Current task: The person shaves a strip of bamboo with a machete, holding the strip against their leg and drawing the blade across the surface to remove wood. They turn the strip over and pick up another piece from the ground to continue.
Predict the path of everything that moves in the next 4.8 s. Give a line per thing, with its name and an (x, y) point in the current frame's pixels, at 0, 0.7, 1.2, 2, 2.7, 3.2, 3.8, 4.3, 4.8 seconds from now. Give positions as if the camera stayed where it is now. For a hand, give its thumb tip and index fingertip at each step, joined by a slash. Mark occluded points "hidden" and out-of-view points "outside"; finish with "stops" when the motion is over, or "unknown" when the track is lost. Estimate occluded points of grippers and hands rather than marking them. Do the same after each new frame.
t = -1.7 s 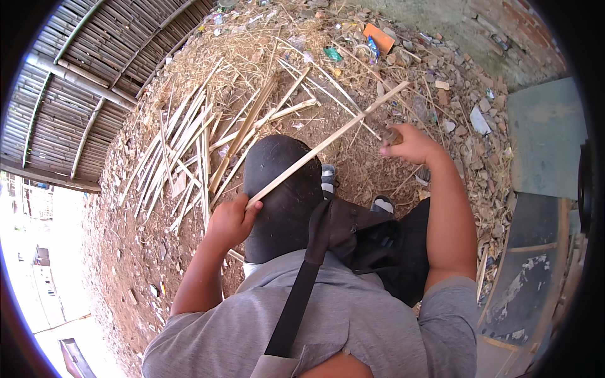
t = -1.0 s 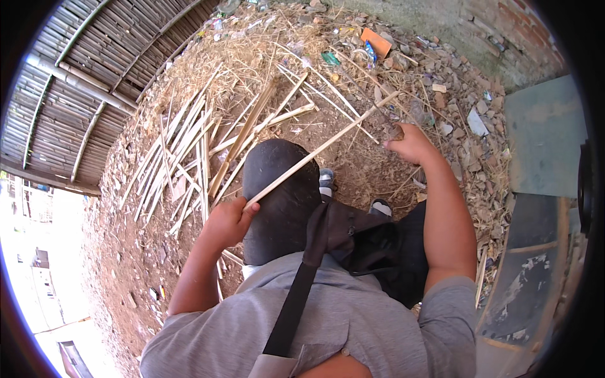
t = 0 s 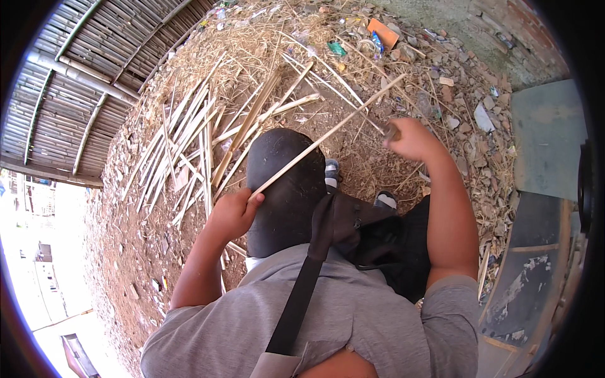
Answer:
machete with wooden handle: (354, 106) (392, 83) (353, 105) (371, 103) (346, 121) (356, 115) (335, 123) (344, 120) (338, 123)
right hand: (386, 150)/(390, 142) (402, 124)/(410, 116) (382, 145)/(387, 135) (392, 138)/(399, 126) (378, 152)/(383, 136) (382, 151)/(386, 134) (377, 160)/(380, 142) (383, 152)/(387, 137) (384, 157)/(388, 144)

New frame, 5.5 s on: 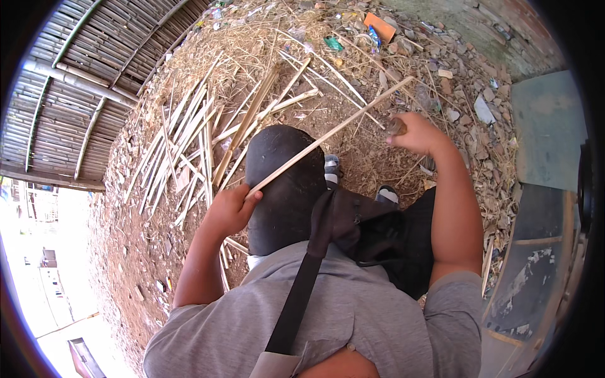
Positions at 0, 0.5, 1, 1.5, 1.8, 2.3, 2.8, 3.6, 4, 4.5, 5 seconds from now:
machete with wooden handle: (365, 104) (358, 102) (346, 115) (334, 118) (384, 87) (381, 82) (362, 102) (361, 99) (370, 88) (371, 90) (351, 106)
right hand: (390, 143)/(393, 126) (383, 138)/(388, 126) (376, 147)/(384, 138) (378, 152)/(382, 139) (396, 129)/(403, 118) (391, 126)/(397, 113) (386, 140)/(390, 126) (383, 134)/(390, 122) (389, 130)/(393, 120) (388, 133)/(394, 127) (380, 145)/(382, 133)

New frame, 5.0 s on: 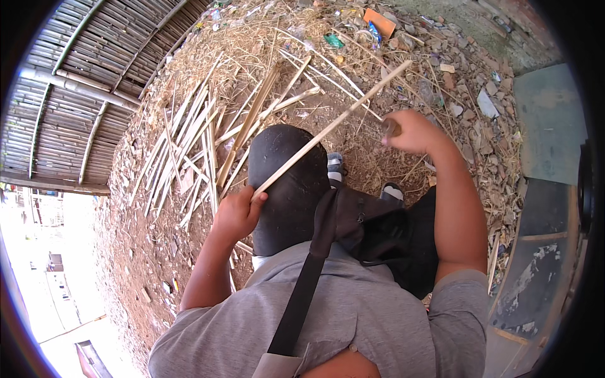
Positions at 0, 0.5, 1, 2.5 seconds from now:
long pale bamboo strip: (332, 127) (332, 128) (330, 129) (334, 144)
machete with wooden handle: (354, 104) (334, 118) (335, 114) (375, 63)
right hand: (385, 143)/(387, 131) (381, 151)/(384, 137) (384, 150)/(386, 133) (387, 121)/(384, 114)

